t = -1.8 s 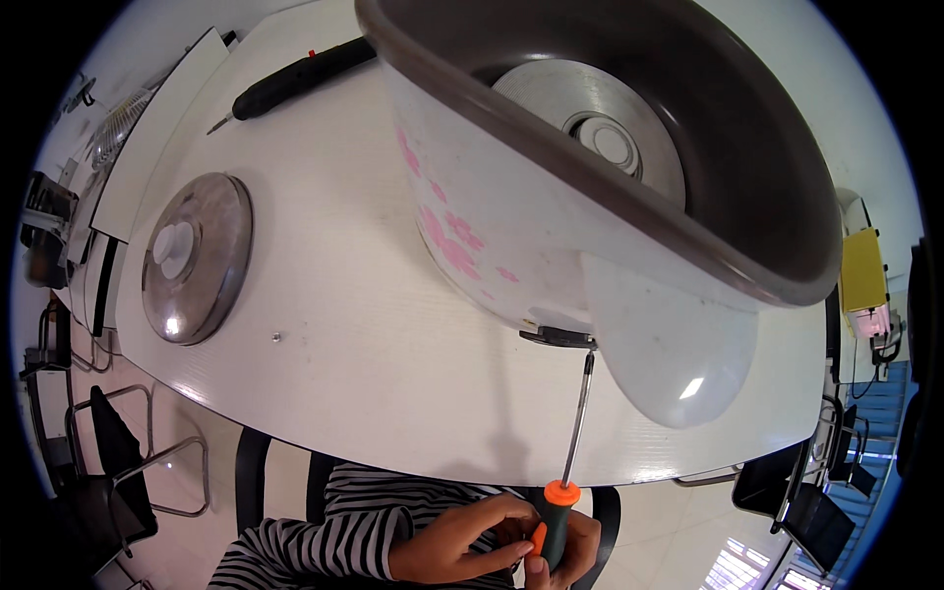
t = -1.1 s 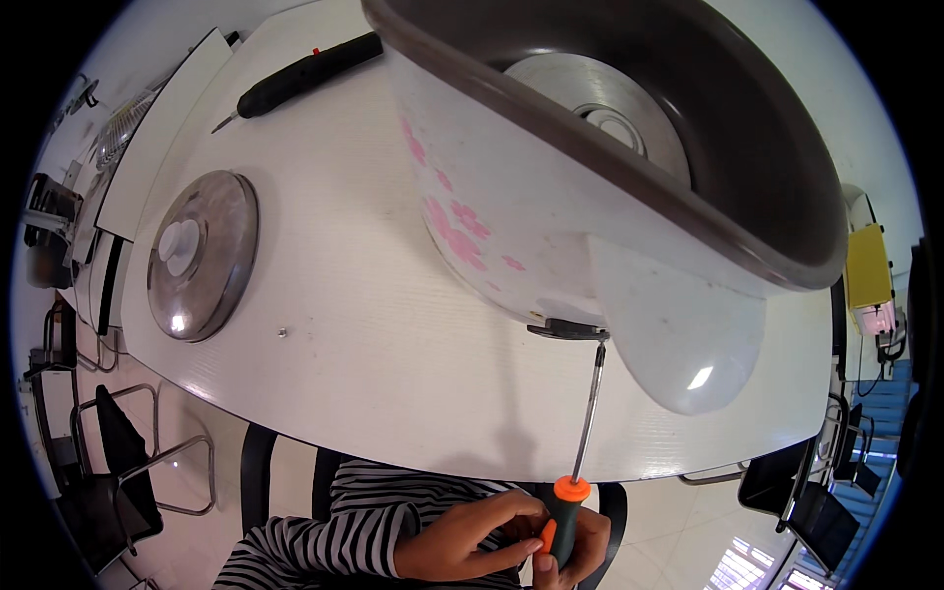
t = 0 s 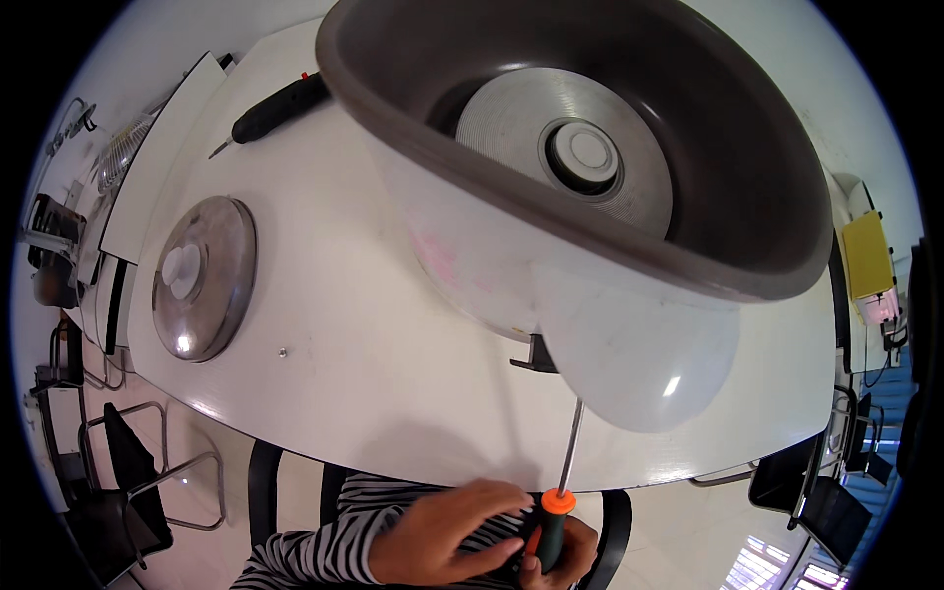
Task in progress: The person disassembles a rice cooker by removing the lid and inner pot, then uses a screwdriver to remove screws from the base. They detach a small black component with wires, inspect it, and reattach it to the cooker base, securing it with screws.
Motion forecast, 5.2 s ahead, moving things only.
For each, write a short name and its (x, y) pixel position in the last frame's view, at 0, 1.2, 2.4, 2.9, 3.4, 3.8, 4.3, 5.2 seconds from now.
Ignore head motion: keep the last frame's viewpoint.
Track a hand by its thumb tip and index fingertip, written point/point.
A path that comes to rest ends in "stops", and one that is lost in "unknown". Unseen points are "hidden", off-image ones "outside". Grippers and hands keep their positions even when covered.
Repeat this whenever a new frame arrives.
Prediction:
orange and dark green screwdriver: (559, 499) (527, 529) (535, 529) (538, 532) (560, 512) (591, 498) (613, 497) (604, 498)
black power socket with wires: (538, 355) (508, 431) (524, 436) (497, 410) (473, 390) (512, 421) (498, 413) (493, 428)
left hand: (513, 543)/(527, 502) (500, 449)/(529, 448) (506, 462)/(533, 466) (476, 434)/(496, 433) (451, 413)/(461, 407) (467, 440)/(447, 421) (514, 435)/(488, 399) (498, 441)/(487, 393)
right hand: (522, 557)/(562, 519) (500, 563)/(542, 539) (505, 566)/(544, 541) (512, 573)/(550, 545) (560, 566)/(582, 527) (596, 557)/(616, 511) (623, 556)/(641, 508) (623, 553)/(647, 505)

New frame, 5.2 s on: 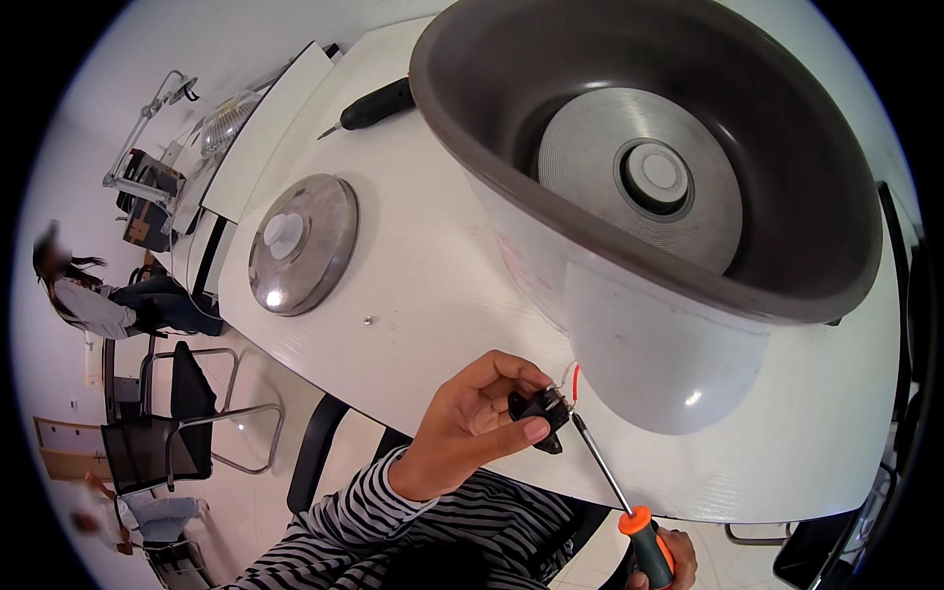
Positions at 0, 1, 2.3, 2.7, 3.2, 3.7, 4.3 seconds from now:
orange and dark green screwdriver: (633, 518) (638, 458) (598, 522) (597, 530) (591, 531) (574, 535) (589, 533)
black power socket with wires: (541, 416) (579, 432) (526, 406) (534, 413) (532, 415) (525, 414) (526, 426)
left hand: (544, 428)/(544, 383) (578, 444)/(586, 413) (521, 416)/(534, 377) (527, 416)/(544, 377) (529, 416)/(544, 376) (520, 418)/(537, 381) (523, 431)/(536, 393)
right hand: (632, 578)/(671, 535) (648, 543)/(672, 529) (598, 559)/(627, 523) (627, 558)/(603, 521) (583, 561)/(623, 534) (613, 560)/(571, 532) (583, 558)/(617, 527)

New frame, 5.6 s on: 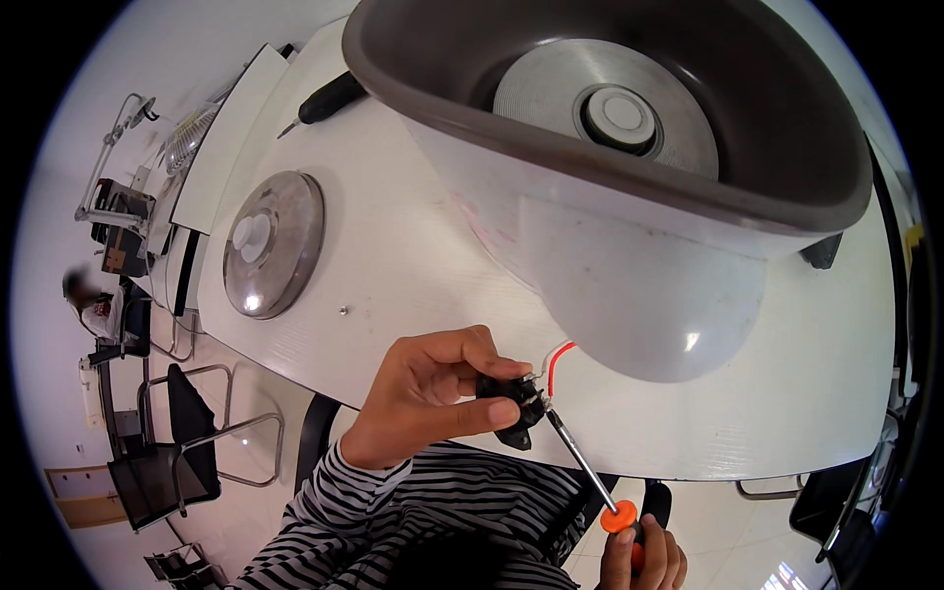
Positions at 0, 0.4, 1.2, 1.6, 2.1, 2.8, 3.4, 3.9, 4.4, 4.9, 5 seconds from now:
orange and dark green screwdriver: (617, 513) (637, 517) (655, 486) (646, 488) (651, 474) (654, 477) (655, 479) (651, 475) (646, 475) stops
black power socket with wires: (515, 407) (517, 410) (538, 387) (546, 401) (557, 373) (555, 377) (553, 375) (550, 374) stops
left hand: (513, 408)/(520, 376) (517, 403)/(514, 376) (554, 422)/(556, 338) (558, 436)/(564, 368) (572, 405)/(561, 341) (556, 416)/(551, 334) (560, 410)/(545, 340) (547, 412)/(547, 336) (544, 408)/(546, 335) (546, 401)/(548, 342) (543, 399)/(546, 343)
right hand: (644, 540)/(635, 521) (649, 537)/(640, 535) (658, 504)/(690, 488) (652, 504)/(681, 488) (656, 498)/(684, 476) (654, 498)/(683, 475) (652, 501)/(683, 478) (652, 495)/(681, 476) (660, 509)/(663, 469) (643, 509)/(663, 497) (636, 513)/(663, 499)

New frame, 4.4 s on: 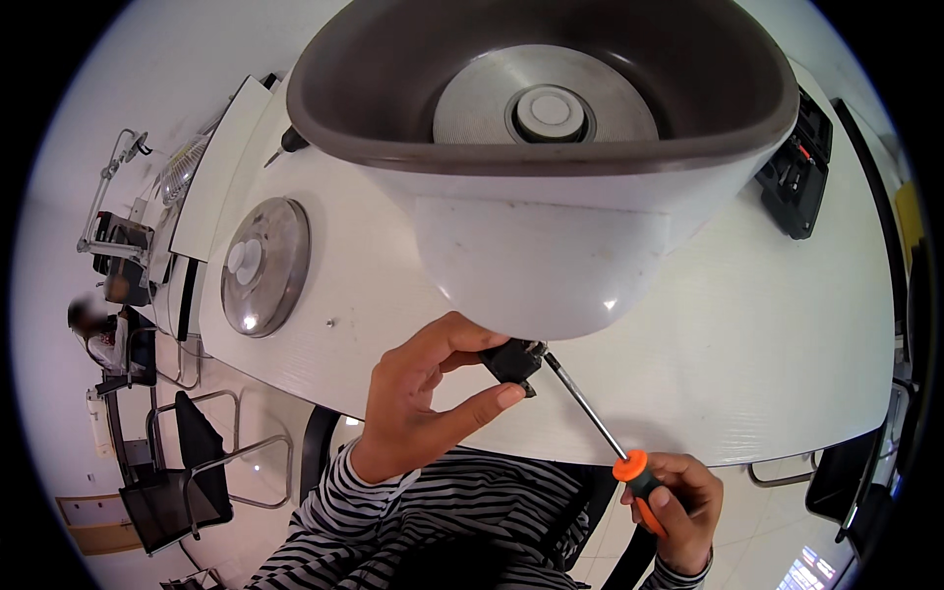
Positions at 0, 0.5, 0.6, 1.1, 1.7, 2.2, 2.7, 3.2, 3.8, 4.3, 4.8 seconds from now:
orange and dark green screwdriver: (630, 463) (628, 466) (629, 466) (649, 450) (648, 464) (636, 468) (638, 471) (630, 481) (630, 473) (626, 468) (581, 415)
black power socket with wires: (512, 360) (511, 358) (511, 359) (551, 383) (532, 359) (537, 362) (534, 365) (528, 358) (508, 356) (500, 359) (506, 350)
left hand: (513, 398)/(507, 328) (513, 392)/(508, 333) (510, 390)/(506, 334) (529, 406)/(539, 357) (514, 372)/(507, 332) (523, 378)/(515, 335) (524, 385)/(512, 347) (522, 387)/(510, 352) (479, 365)/(485, 333) (468, 355)/(475, 325) (476, 347)/(487, 312)
right hand: (647, 497)/(649, 456) (633, 498)/(649, 485) (627, 504)/(651, 487) (674, 491)/(664, 465) (665, 510)/(671, 471) (653, 508)/(658, 473) (647, 514)/(657, 480) (638, 525)/(659, 469) (633, 494)/(653, 448) (618, 419)/(620, 394) (584, 370)/(577, 329)

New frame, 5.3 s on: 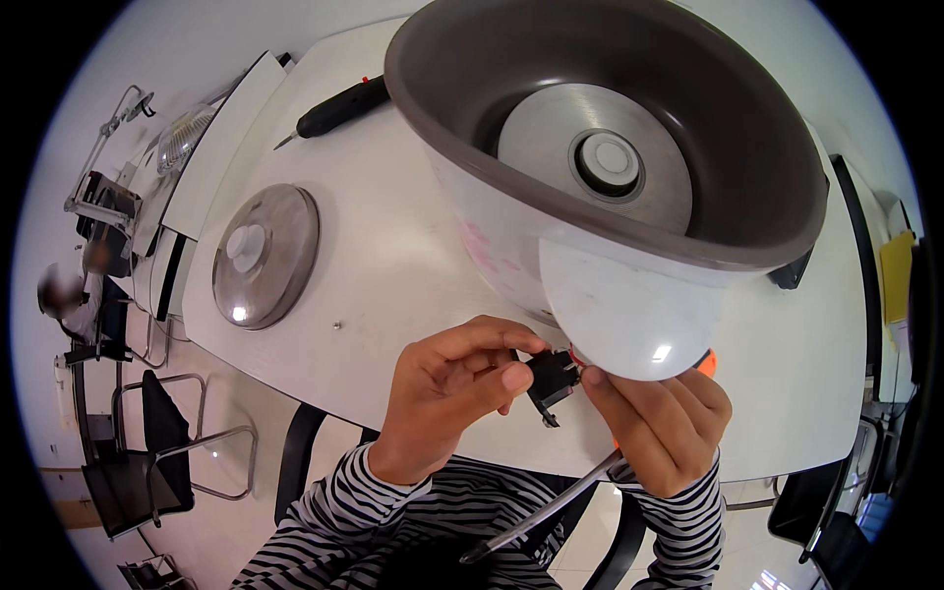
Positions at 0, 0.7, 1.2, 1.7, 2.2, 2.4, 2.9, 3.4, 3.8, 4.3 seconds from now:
orange and dark green screwdriver: (619, 454) (615, 465) (613, 458) (620, 472) (616, 449) (616, 442) (617, 437) (616, 436) (618, 428) (622, 419)
black power socket with wires: (549, 381) (546, 382) (544, 390) (558, 382) (573, 358) (575, 354) (575, 351) (575, 354) (575, 348) (571, 343)
left hand: (523, 375)/(536, 341) (522, 365)/(541, 337) (521, 381)/(544, 347) (537, 397)/(538, 368) (554, 391)/(556, 355) (553, 382)/(559, 350) (549, 366)/(556, 344) unknown
right hand: (609, 400)/(609, 372) (597, 395)/(597, 378) (601, 387)/(602, 379) (595, 415)/(603, 393) (602, 392)/(612, 378) (604, 391)/(619, 378) (603, 386)/(619, 372) (603, 387)/(619, 374) (604, 384)/(624, 369) (613, 381)/(630, 367)

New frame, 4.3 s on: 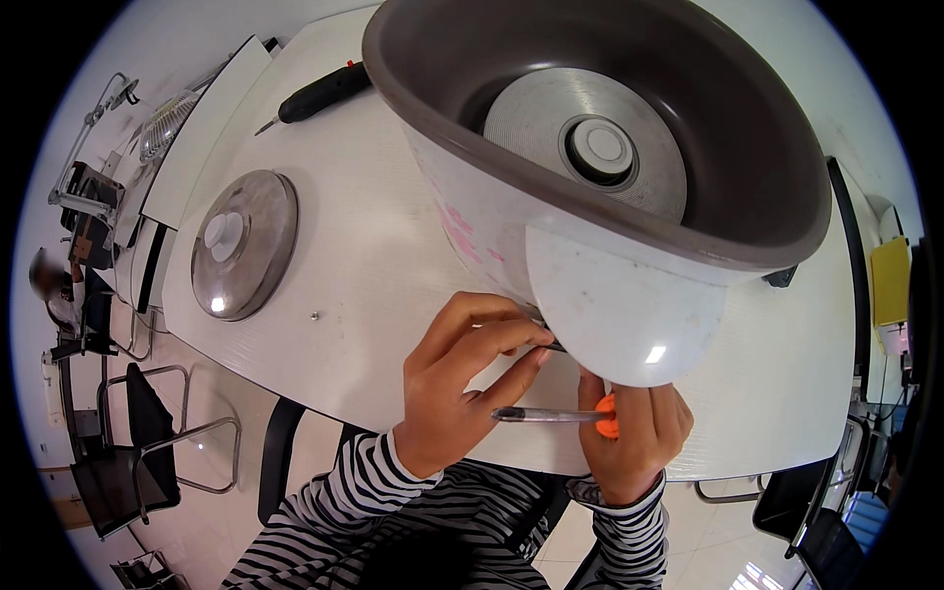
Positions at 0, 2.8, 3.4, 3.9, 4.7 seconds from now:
orange and dark green screwdriver: (605, 416) hidden (484, 496) (442, 499) (477, 514)
small silver screw: (314, 316) hidden (363, 376) (348, 408) (427, 413)
left hand: (534, 350)/(544, 331) (312, 318)/(306, 299) (354, 381)/(352, 365) (349, 414)/(334, 402) (379, 404)/(370, 366)
right hand: (596, 376)/(613, 363) (564, 572)/(572, 543) (501, 510)/(486, 467) (459, 505)/(443, 464) (472, 535)/(477, 485)

